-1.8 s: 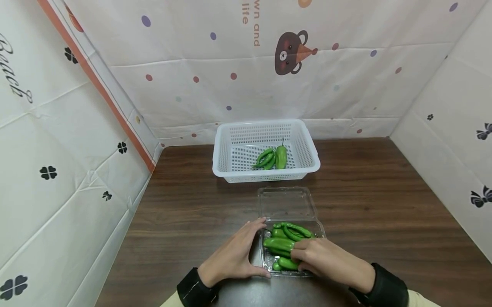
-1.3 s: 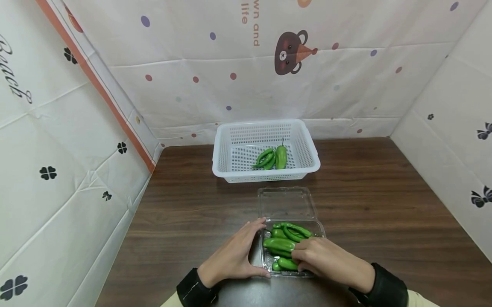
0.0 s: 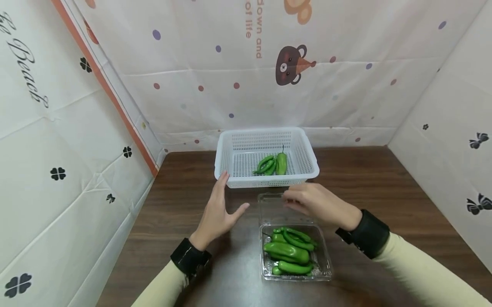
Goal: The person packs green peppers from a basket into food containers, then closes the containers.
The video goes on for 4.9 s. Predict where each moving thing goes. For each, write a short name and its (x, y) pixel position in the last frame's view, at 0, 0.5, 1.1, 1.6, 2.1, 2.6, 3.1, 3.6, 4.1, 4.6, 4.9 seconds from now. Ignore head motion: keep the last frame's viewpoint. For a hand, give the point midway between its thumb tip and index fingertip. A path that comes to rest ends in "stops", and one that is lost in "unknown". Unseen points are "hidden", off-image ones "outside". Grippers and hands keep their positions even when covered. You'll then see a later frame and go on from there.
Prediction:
left hand: (239, 190) (235, 178) (232, 172) stops
right hand: (288, 209) (278, 173) (271, 158) (270, 159) (266, 161) (265, 163) (263, 165) (262, 167) stops

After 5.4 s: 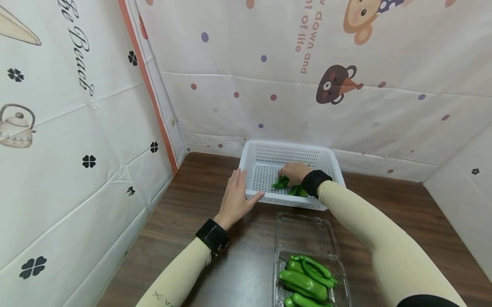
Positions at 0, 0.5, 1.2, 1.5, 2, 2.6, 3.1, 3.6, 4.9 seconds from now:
pair of slender green peppers: (282, 182) (283, 180) (287, 177) (288, 176) (291, 178) (296, 180) (302, 188) (305, 197) (312, 230)
left hand: (255, 182) (258, 183) (264, 188) (267, 191) (276, 198) (281, 207) (285, 218) (286, 227) (290, 252)
right hand: (286, 184) (286, 182) (290, 182) (290, 181) (294, 183) (300, 185) (306, 192) (308, 201) (315, 234)

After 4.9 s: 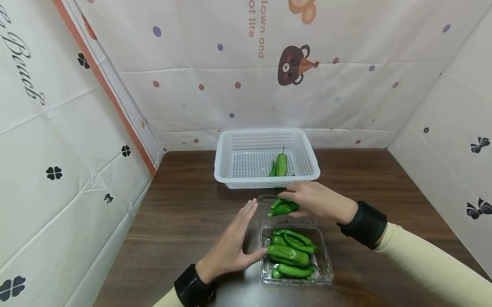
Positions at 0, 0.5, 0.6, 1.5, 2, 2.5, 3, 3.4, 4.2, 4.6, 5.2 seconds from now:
pair of slender green peppers: (284, 207) (288, 222) (288, 226) (289, 252) (289, 260) (289, 261) (289, 262) (289, 262) (292, 265) stops
left hand: (263, 230) (267, 235) (267, 237) (271, 248) (274, 256) (274, 255) (274, 256) (275, 256) (262, 216) (250, 194) (237, 178)
right hand: (288, 210) (291, 224) (291, 227) (294, 253) (295, 262) (298, 264) (298, 264) (298, 265) (292, 207) (286, 180) (285, 166)

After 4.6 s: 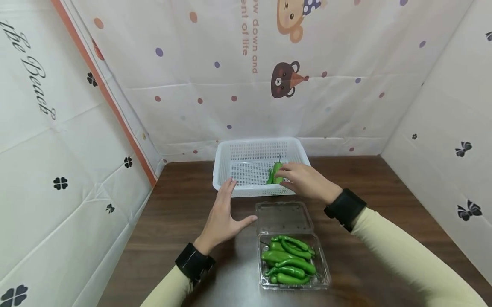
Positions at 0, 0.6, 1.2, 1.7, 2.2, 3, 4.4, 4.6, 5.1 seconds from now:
large light green pepper: (278, 172) (278, 172) (278, 172) (278, 172) (278, 172) (272, 178) (268, 177) (268, 177) (266, 173)
left hand: (247, 199) (235, 184) unknown
right hand: (280, 185) (280, 172) (279, 171) (279, 171) (275, 172) (275, 173) (274, 177) (274, 177) (273, 173)

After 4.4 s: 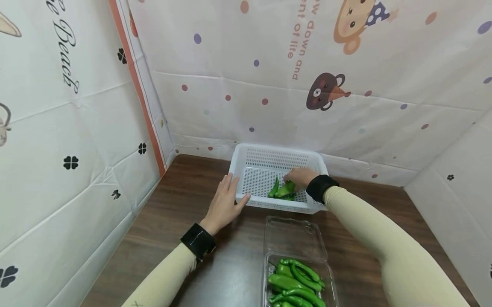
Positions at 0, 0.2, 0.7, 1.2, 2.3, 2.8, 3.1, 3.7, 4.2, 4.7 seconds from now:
large light green pepper: (286, 189) (286, 189) (285, 184) (288, 180) (293, 186) (296, 186) (299, 189) (299, 199) (301, 208) (301, 221)
left hand: (244, 187) (244, 188) (247, 187) (255, 189) (265, 203) (270, 201) (274, 204) (275, 215) (276, 220) (279, 227)
right hand: (293, 191) (293, 191) (293, 186) (296, 184) (301, 193) (305, 192) (308, 195) (308, 207) (310, 214) (311, 226)

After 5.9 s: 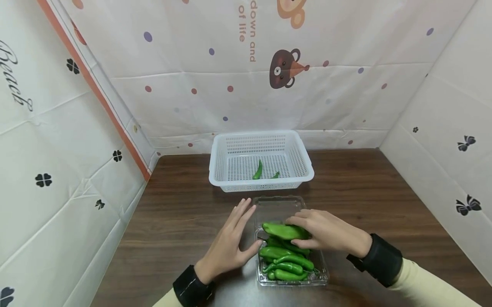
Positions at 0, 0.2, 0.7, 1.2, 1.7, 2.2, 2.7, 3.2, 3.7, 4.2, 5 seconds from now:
large light green pepper: (287, 231) (287, 236) (288, 245) (287, 244) (289, 245) (291, 246) stops
left hand: (259, 227) (259, 227) (260, 229) (261, 229) (263, 235) (270, 259) (271, 259) (270, 258) (262, 236) (244, 205) (228, 181)
right hand: (291, 236) (291, 239) (292, 248) (293, 242) (292, 244) (294, 246) (294, 247) (294, 247) (289, 235) (275, 194) (262, 169)

